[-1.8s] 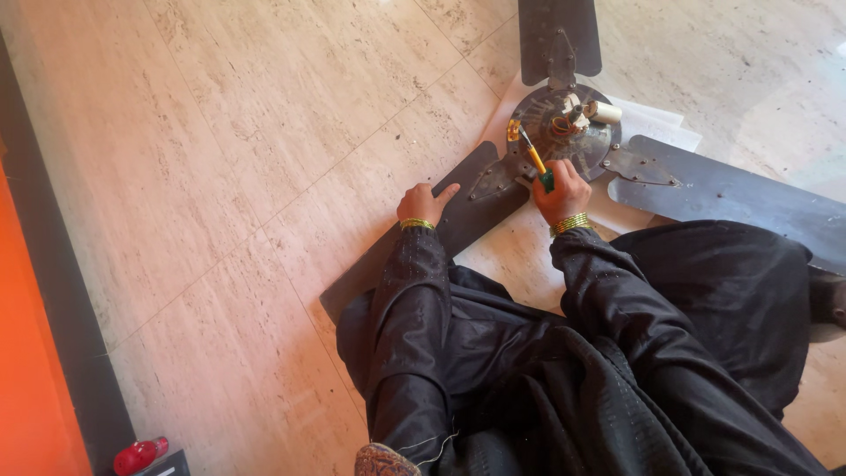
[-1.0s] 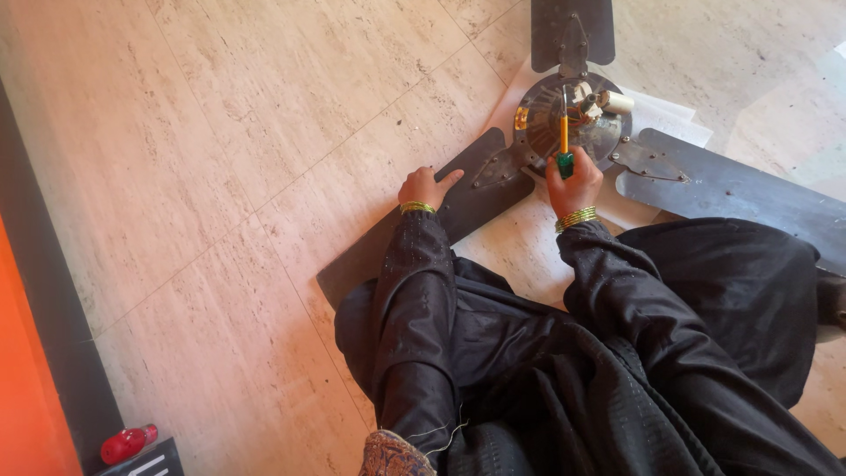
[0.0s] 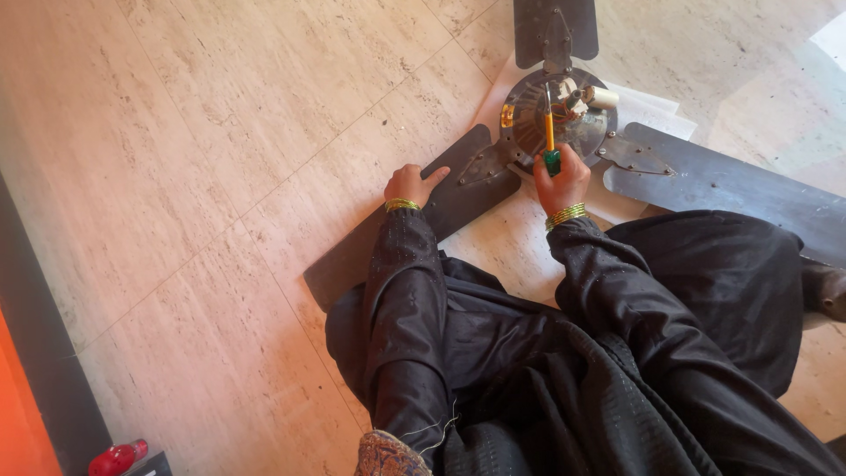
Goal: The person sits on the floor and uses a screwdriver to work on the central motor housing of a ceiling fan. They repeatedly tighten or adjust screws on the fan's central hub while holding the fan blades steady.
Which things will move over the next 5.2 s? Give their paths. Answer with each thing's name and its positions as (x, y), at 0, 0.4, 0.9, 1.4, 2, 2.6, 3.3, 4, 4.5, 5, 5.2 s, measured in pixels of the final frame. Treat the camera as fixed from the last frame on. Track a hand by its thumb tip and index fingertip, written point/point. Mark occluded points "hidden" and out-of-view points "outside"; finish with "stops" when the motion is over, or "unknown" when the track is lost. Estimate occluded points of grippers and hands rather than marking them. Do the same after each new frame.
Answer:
green and yellow screwdriver: (550, 140) (549, 140) (563, 139) (542, 171) (539, 185) (546, 166) (544, 158) (556, 152) (563, 145) stops
small metal screw: hidden hidden hidden hidden (511, 212) (514, 203) (505, 145) hidden hidden hidden hidden
left hand: (450, 170)/(419, 180) (450, 170)/(421, 171) (446, 166)/(425, 163) (522, 207)/(522, 191) (520, 215)/(520, 207) (515, 208)/(511, 204) (505, 150)/(502, 145) (506, 150)/(505, 149) (532, 206)/(532, 201) (521, 204)/(523, 208) (519, 206)/(522, 209)
right hand: (540, 155)/(548, 154) (539, 156)/(548, 154) (545, 156)/(551, 157) (523, 198)/(526, 194) (522, 211)/(526, 207) (538, 199)/(541, 189) (536, 187)/(542, 183) (543, 181)/(551, 173) (553, 171)/(559, 164) stops

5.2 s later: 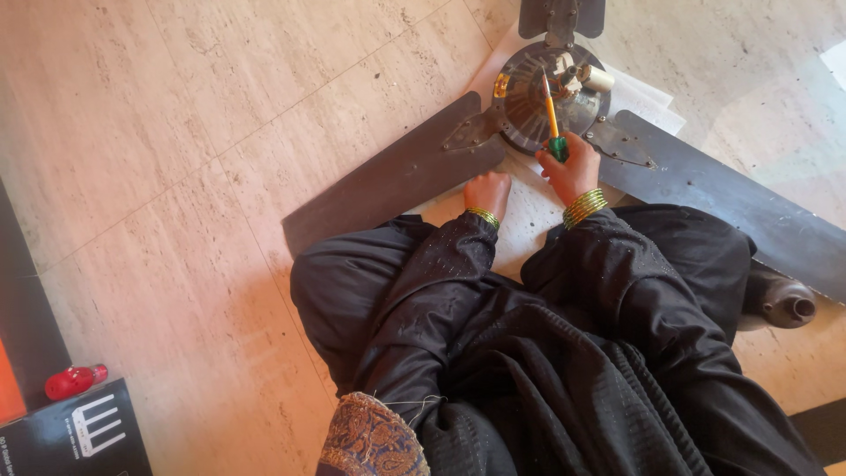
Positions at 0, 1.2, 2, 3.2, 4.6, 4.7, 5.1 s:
left hand: (496, 185)/(499, 189) (502, 123)/(509, 115) (505, 122)/(508, 115) (509, 128)/(513, 118) (513, 126)/(505, 120) (512, 125)/(506, 122) (511, 128)/(504, 112)

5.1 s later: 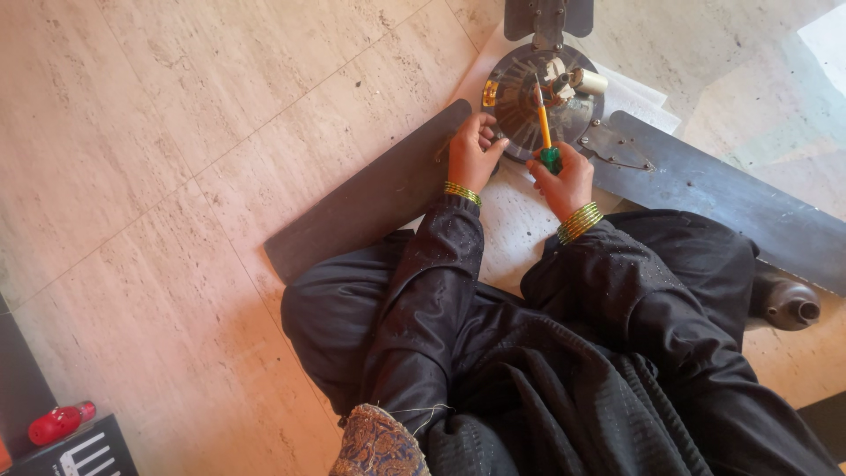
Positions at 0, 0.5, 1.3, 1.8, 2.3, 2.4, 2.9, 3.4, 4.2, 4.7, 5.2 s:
green and yellow screwdriver: (546, 138) (545, 137) (544, 137) (538, 138) (520, 148) (520, 144) (516, 144) (511, 142) (516, 147) (548, 135) (536, 144)
small metal screw: hidden hidden (519, 169) (509, 151) (477, 134) (474, 132) (474, 134) (471, 133) (472, 139) (470, 140) (458, 122)
left hand: (502, 142)/(494, 127) (498, 142)/(494, 124) (532, 178)/(526, 160) (512, 155)/(509, 152) (477, 137)/(475, 132) (474, 135)/(471, 130) (472, 136)/(473, 131) (470, 136)/(471, 129) (466, 145)/(471, 137) (471, 138)/(471, 136) (457, 125)/(457, 113)
right hand: (530, 161)/(538, 158) (530, 162)/(537, 157) (532, 157)/(537, 156) (525, 157)/(530, 150) (521, 166)/(536, 138) (521, 165)/(534, 140) (518, 165)/(525, 145) (514, 163)/(521, 145) (523, 170)/(527, 147) (556, 157)/(560, 138) (546, 163)/(550, 144)

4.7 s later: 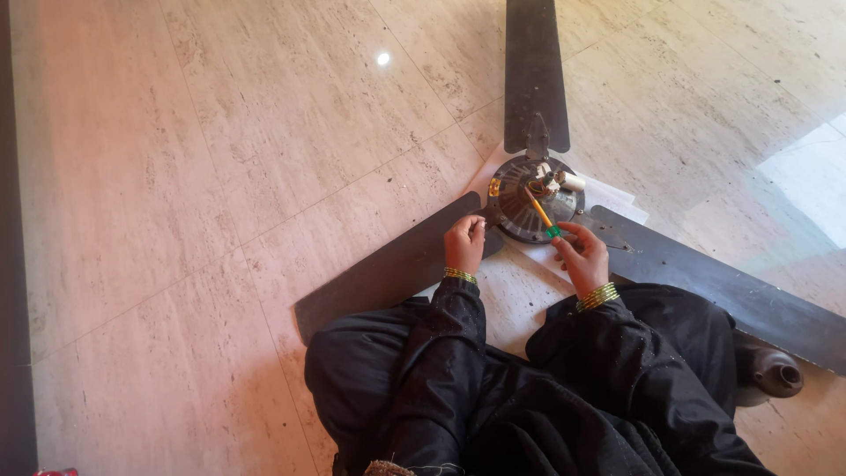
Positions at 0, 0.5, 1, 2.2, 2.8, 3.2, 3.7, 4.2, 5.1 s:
green and yellow screwdriver: (547, 222) (537, 229) stops
small metal screw: (481, 223) (471, 208) (495, 206) hidden hidden hidden hidden hidden hidden
left hand: (481, 222)/(482, 221) (470, 211)/(471, 201) (495, 210)/(495, 201) (496, 211)/(498, 212) stops

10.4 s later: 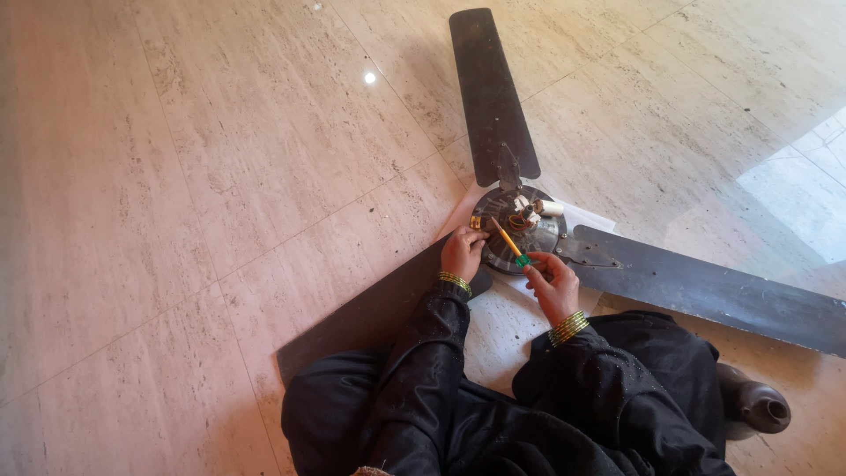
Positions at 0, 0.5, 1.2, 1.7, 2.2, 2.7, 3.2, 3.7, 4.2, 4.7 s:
green and yellow screwdriver: (518, 254) (518, 254) (518, 254) (519, 254) (517, 252) (517, 252) (516, 253) (518, 252) (515, 262) (452, 340)
left hand: (484, 241)/(485, 236) (484, 241)/(483, 231) (484, 247)/(483, 233) (489, 243)/(480, 231) (486, 243)/(480, 240) (481, 244)/(484, 238) (485, 242)/(480, 230) (485, 245)/(479, 236) (478, 254)/(473, 235) (439, 313)/(458, 309)
right hand: (526, 267)/(529, 255) (527, 267)/(529, 255) (527, 266)/(529, 254) (528, 267)/(530, 255) (527, 266)/(529, 256) (526, 266)/(529, 254) (526, 266)/(528, 254) (525, 266)/(529, 255) (524, 279)/(531, 257) (485, 337)/(477, 328)

